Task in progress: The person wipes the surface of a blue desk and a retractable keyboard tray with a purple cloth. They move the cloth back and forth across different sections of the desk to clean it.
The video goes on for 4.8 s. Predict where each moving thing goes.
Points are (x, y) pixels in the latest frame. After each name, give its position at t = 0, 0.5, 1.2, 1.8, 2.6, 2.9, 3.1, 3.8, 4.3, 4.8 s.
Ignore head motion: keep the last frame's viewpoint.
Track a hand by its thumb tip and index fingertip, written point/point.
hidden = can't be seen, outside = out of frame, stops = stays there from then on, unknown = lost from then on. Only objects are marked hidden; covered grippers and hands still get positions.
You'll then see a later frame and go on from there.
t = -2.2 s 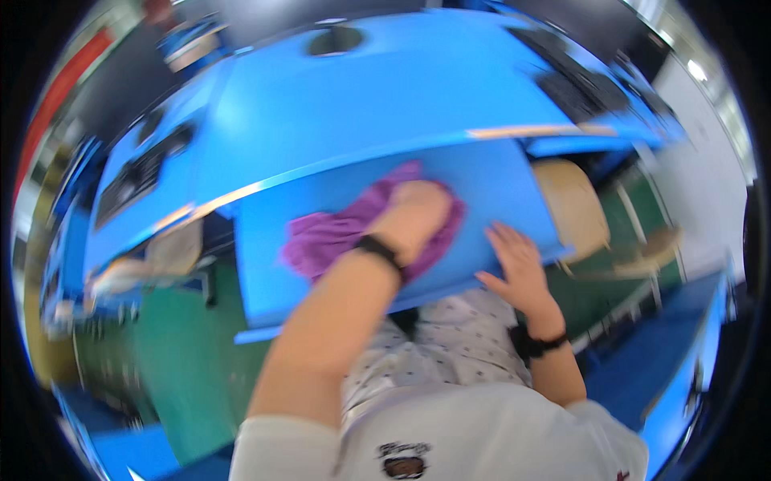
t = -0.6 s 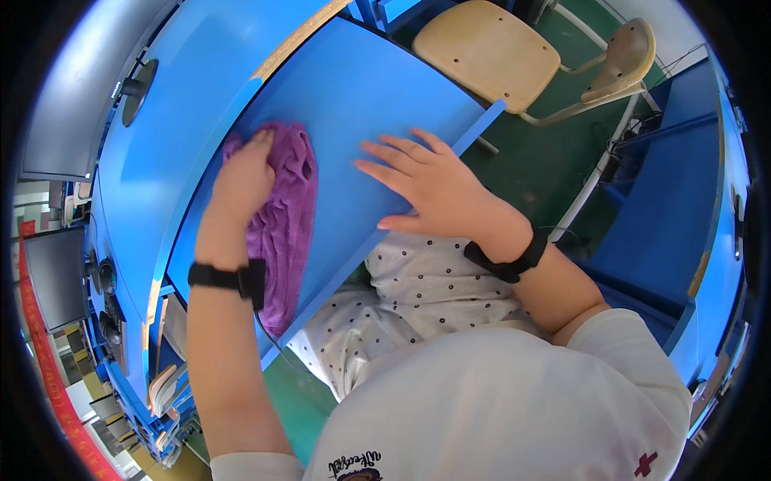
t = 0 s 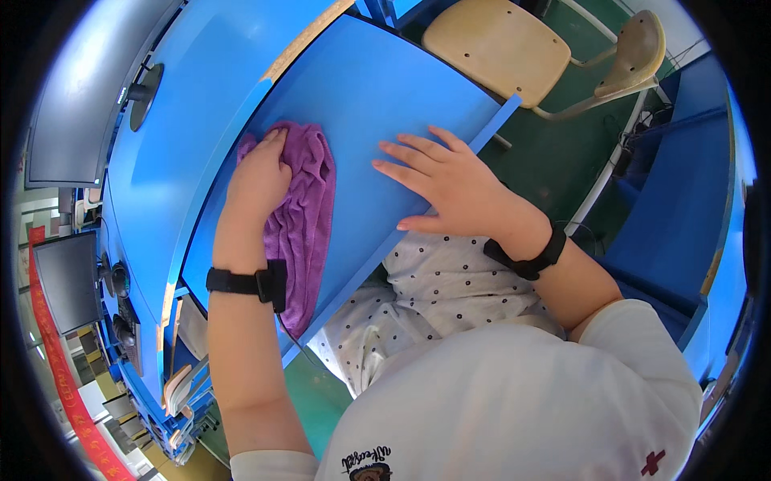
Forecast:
purple cloth: (301, 216) (297, 217) (297, 215) (293, 216) (283, 203) (295, 201) (286, 191) (302, 191) (303, 187) (308, 187)
left hand: (276, 161)/(278, 128) (275, 156)/(273, 126) (272, 156)/(269, 124) (278, 161)/(271, 129) (269, 140)/(259, 112) (283, 142)/(273, 112) (274, 131)/(262, 102) (293, 144)/(288, 109) (292, 134)/(286, 99) (297, 143)/(288, 106)
right hand: (403, 224)/(379, 165) (399, 225)/(377, 167) (400, 225)/(374, 168) (401, 224)/(380, 166) (395, 229)/(369, 173) (399, 229)/(374, 173) (393, 229)/(368, 174) (401, 226)/(375, 170) (392, 228)/(365, 171) (389, 227)/(365, 168)

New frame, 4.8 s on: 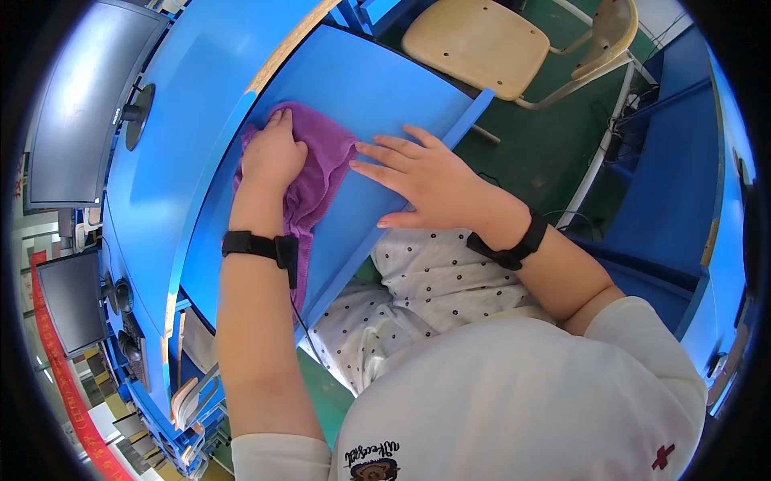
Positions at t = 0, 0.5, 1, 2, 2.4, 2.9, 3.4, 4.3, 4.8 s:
purple cloth: (307, 186) (306, 198) (306, 198) (298, 202) (295, 197) (298, 193) (300, 188) (294, 223) (297, 226)
left hand: (295, 145)/(286, 110) (301, 162)/(295, 126) (307, 162)/(297, 124) (320, 170)/(309, 132) (318, 161)/(307, 125) (315, 159)/(308, 120) (321, 159)/(315, 120) (320, 228)/(333, 187) (321, 232)/(334, 190)
right hand: (384, 220)/(359, 164) (385, 219)/(358, 157) (386, 218)/(359, 158) (394, 215)/(366, 156) (393, 217)/(364, 156) (394, 218)/(366, 153) (389, 222)/(364, 149) (387, 222)/(359, 152) (396, 224)/(365, 154)

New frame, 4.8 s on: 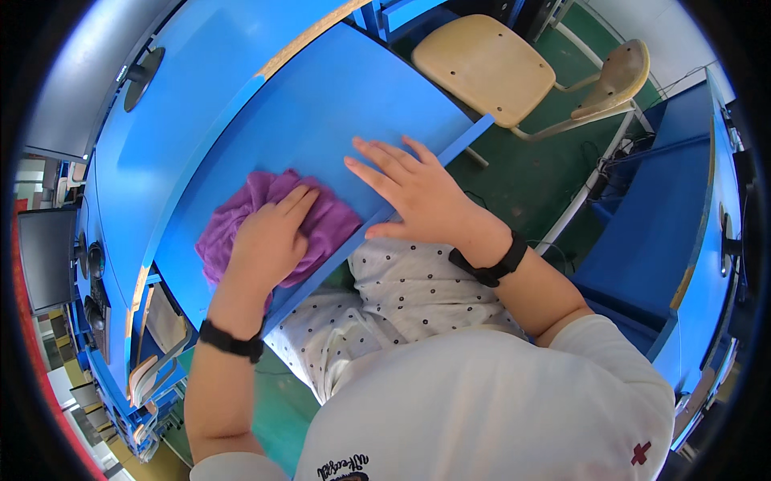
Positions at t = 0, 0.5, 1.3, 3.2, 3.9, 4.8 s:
purple cloth: (272, 224) (269, 229) (281, 225) (269, 227) (240, 275) (240, 277)
left hand: (296, 232)/(314, 192) (294, 239)/(313, 197) (303, 223)/(324, 180) (318, 220)/(330, 175) (294, 292)/(292, 260) (294, 297)/(301, 266)
right hand: (371, 234)/(350, 161) (373, 237)/(350, 162) (373, 235)/(351, 162) (377, 233)/(352, 158) (379, 210)/(364, 147) (433, 120)/(455, 141)

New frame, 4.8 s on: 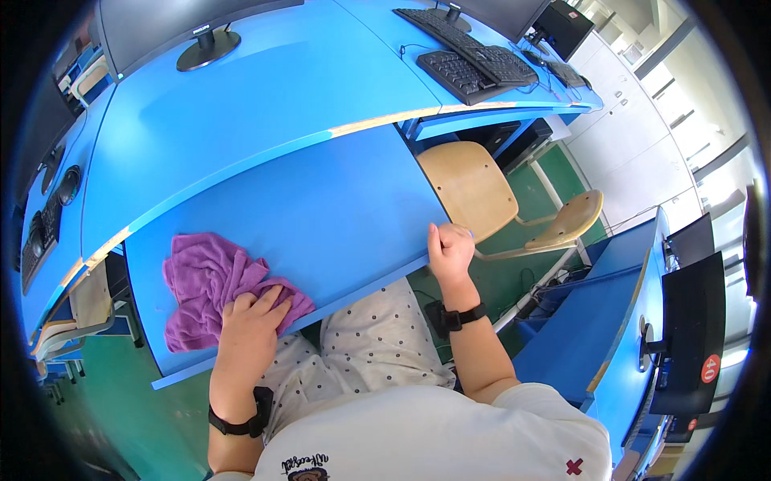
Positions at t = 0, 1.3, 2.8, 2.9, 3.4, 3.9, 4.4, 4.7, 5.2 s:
purple cloth: (223, 289) (264, 262) (290, 253) (301, 255) (278, 251) (283, 250) (266, 252) (288, 245) (297, 245)
left hand: (269, 328)/(286, 302) (312, 295)/(342, 278) (308, 292)/(334, 283) (334, 281)/(358, 272) (296, 299)/(318, 288) (307, 298)/(333, 283) (280, 301)/(305, 287) (297, 268)/(330, 246) (306, 259)/(343, 238)
right hand: (430, 224)/(440, 245) (422, 232)/(434, 251) (417, 233)/(429, 252) stops

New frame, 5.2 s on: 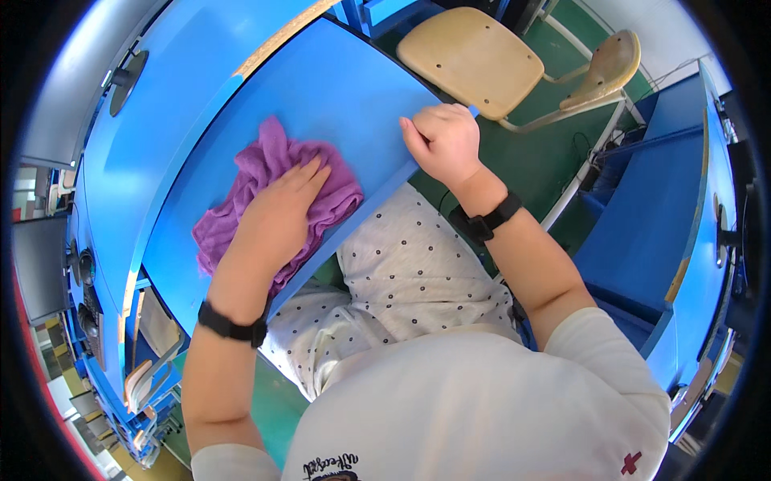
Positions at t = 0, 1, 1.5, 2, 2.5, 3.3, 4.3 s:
purple cloth: (275, 202) (281, 193) (285, 187) (275, 204) (282, 200) (267, 222) (269, 219)
left hand: (291, 210)/(322, 171) (299, 194)/(341, 161) (334, 192)/(365, 161) (329, 208)/(347, 175) (321, 201)/(347, 167) (335, 215)/(338, 176) (315, 275)/(313, 246)
right hand: (401, 123)/(425, 140) (397, 117)/(415, 130) (398, 114)/(417, 128) (396, 118)/(416, 134) (404, 120)/(423, 136) (399, 118)/(420, 132) (353, 151)/(352, 127)

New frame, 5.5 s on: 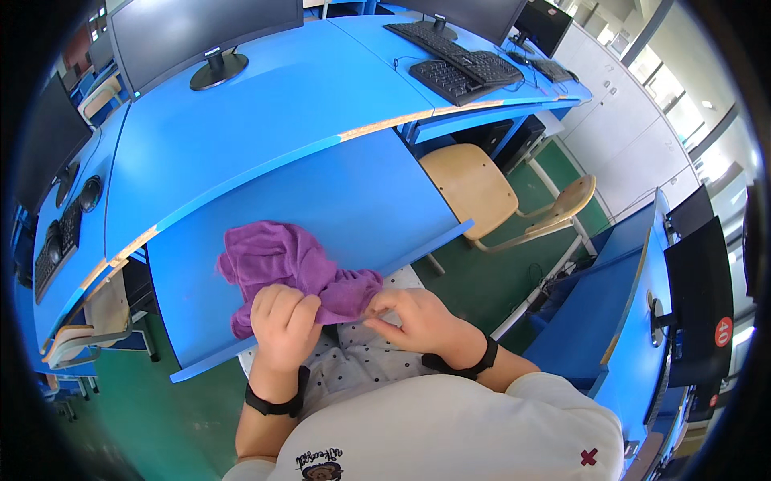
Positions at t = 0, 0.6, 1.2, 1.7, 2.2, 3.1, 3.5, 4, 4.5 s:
purple cloth: (289, 274) (334, 306) (435, 244) (590, 236) (484, 205) (470, 229) (452, 201) (415, 222) (404, 222)
left hand: (317, 311)/(321, 299) (334, 357)/(336, 362) (419, 333)/(429, 328) (391, 311)/(398, 292) (372, 298)/(373, 280) (365, 298)/(364, 267) (368, 301)/(366, 267) (361, 297)/(362, 256) (363, 300)/(367, 259)
right hand: (372, 324)/(375, 311) (362, 339)/(353, 306) (413, 255)/(408, 230) (563, 193)/(576, 180) (465, 190)/(470, 184) (504, 195)/(480, 178) (476, 188)/(461, 165) (397, 252)/(383, 239) (371, 214)/(363, 203)

